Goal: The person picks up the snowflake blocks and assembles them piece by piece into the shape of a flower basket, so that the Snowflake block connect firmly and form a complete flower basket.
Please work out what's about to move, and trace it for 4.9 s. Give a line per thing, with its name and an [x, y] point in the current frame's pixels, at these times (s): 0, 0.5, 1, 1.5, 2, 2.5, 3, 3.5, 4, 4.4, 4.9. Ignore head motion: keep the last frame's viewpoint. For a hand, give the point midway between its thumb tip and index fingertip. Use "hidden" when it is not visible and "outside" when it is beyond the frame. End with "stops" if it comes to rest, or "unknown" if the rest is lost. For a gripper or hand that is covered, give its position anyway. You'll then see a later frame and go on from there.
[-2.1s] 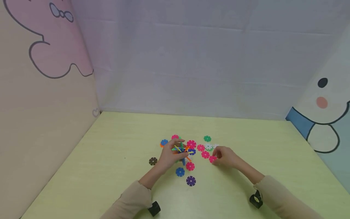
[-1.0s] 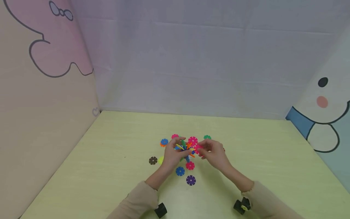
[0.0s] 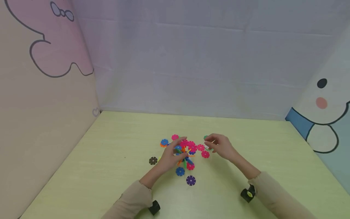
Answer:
pink snowflake block: [206, 155] [205, 154] [204, 153] [200, 149] [199, 148] [200, 146] [198, 148] [198, 148] [197, 148] [198, 148] hidden
left hand: [187, 146] [185, 145] [186, 144] [186, 142] [190, 144] [187, 143] [187, 143] [188, 143] [191, 144] [195, 148] [184, 147]
right hand: [203, 144] [204, 154] [202, 152] [199, 149] [197, 147] [199, 146] [197, 147] [196, 147] [197, 149] [197, 147] [218, 144]

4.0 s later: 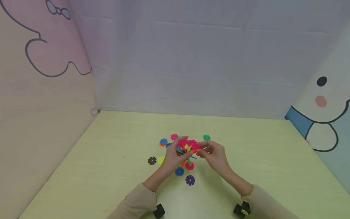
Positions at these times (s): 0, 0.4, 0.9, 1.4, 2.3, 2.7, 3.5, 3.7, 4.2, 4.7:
multicolored snowflake block assembly: [186, 151] [189, 156] [180, 154] [178, 150] [183, 149] [182, 149] [180, 148] [179, 148] [182, 154] [178, 153]
white snowflake block: hidden hidden [217, 146] [217, 145] [197, 144] [194, 145] [190, 145] [190, 145] [190, 146] [184, 144]
left hand: [190, 144] [194, 148] [183, 146] [180, 140] [184, 140] [185, 140] [184, 141] [184, 140] [186, 143] [180, 144]
right hand: [196, 148] [196, 147] [217, 143] [215, 143] [196, 143] [193, 144] [191, 144] [191, 145] [190, 144] [212, 143]

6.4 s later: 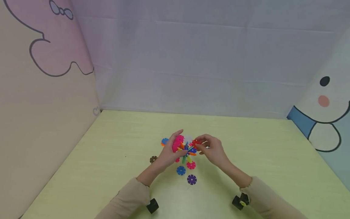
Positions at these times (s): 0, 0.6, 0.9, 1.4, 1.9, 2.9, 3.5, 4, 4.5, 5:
white snowflake block: [188, 140] [189, 140] [187, 138] [182, 140] [182, 136] [183, 134] [184, 132] [182, 144] [175, 143] [176, 143]
red snowflake block: [195, 144] [194, 144] [193, 143] [191, 145] [190, 140] [191, 137] [192, 134] [189, 141] [182, 140] [183, 139]
white snowflake block: hidden hidden hidden [209, 147] [211, 140] [197, 143] [197, 140] [195, 143] [190, 142] [191, 142]
right hand: [194, 143] [194, 143] [197, 141] [208, 146] [209, 141] [197, 141] [197, 139] [195, 142] [209, 142] [211, 147]

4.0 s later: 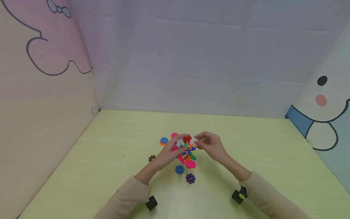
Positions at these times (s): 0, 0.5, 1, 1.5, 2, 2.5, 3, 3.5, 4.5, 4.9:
red snowflake block: [187, 139] [180, 138] [181, 138] [184, 136] [184, 136] [185, 135] [181, 143] [172, 142] stops
white snowflake block: [194, 142] [188, 141] [190, 141] [193, 138] [192, 138] [193, 136] [189, 141] [180, 141] [182, 141] [183, 140]
light green snowflake block: [209, 146] [209, 146] [211, 147] [200, 144] [198, 143] [198, 142] [196, 143] [188, 143] stops
right hand: [194, 140] [207, 141] [210, 147] [200, 143] [197, 143] [198, 142] [196, 142] [200, 144] [204, 146] [200, 147]

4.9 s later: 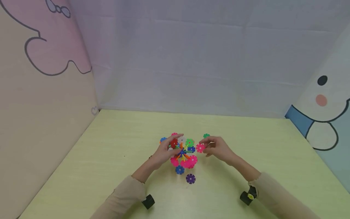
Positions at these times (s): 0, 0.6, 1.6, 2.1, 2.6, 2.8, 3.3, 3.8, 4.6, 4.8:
multicolored snowflake block assembly: [183, 153] [186, 151] [187, 149] [188, 150] [189, 152] [188, 153] [189, 151] [189, 152] [188, 147] [189, 147]
red snowflake block: [174, 143] [175, 142] [176, 143] [177, 143] [177, 145] [178, 145] hidden hidden [182, 148] [182, 149]
white snowflake block: [182, 141] [183, 139] [183, 138] [185, 139] [184, 141] [186, 142] hidden hidden [190, 151] [192, 151]
light green snowflake block: [189, 143] [190, 141] [192, 138] [193, 138] [192, 139] [194, 142] [198, 141] [199, 144] [201, 149] [203, 150]
right hand: [200, 147] [196, 147] [195, 143] [195, 144] [197, 143] [194, 143] [196, 143] [192, 144] [193, 142] [195, 140]

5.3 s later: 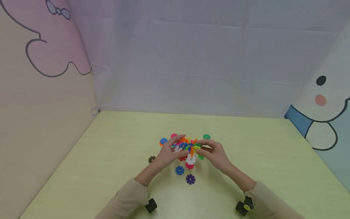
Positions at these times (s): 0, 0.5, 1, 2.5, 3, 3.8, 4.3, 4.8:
multicolored snowflake block assembly: [188, 150] [186, 146] [182, 145] [182, 150] [182, 152] [169, 140] [173, 141] [179, 144]
red snowflake block: [183, 158] hidden hidden hidden hidden [160, 140] [162, 141] [165, 142]
light green snowflake block: [201, 156] [197, 155] [189, 155] [182, 162] [182, 165] [173, 150] [178, 152] [184, 154]
dark green snowflake block: [207, 137] [207, 137] hidden [194, 137] [192, 143] [177, 129] [180, 129] [185, 130]
dark blue snowflake block: hidden hidden hidden hidden hidden [191, 150] [193, 150] [196, 138]
left hand: [186, 143] [182, 138] [179, 139] [179, 140] [182, 143] [169, 133] [171, 133] [175, 135]
right hand: [194, 148] [194, 149] [196, 141] [194, 135] [192, 142] [192, 144] [192, 150] [195, 137]

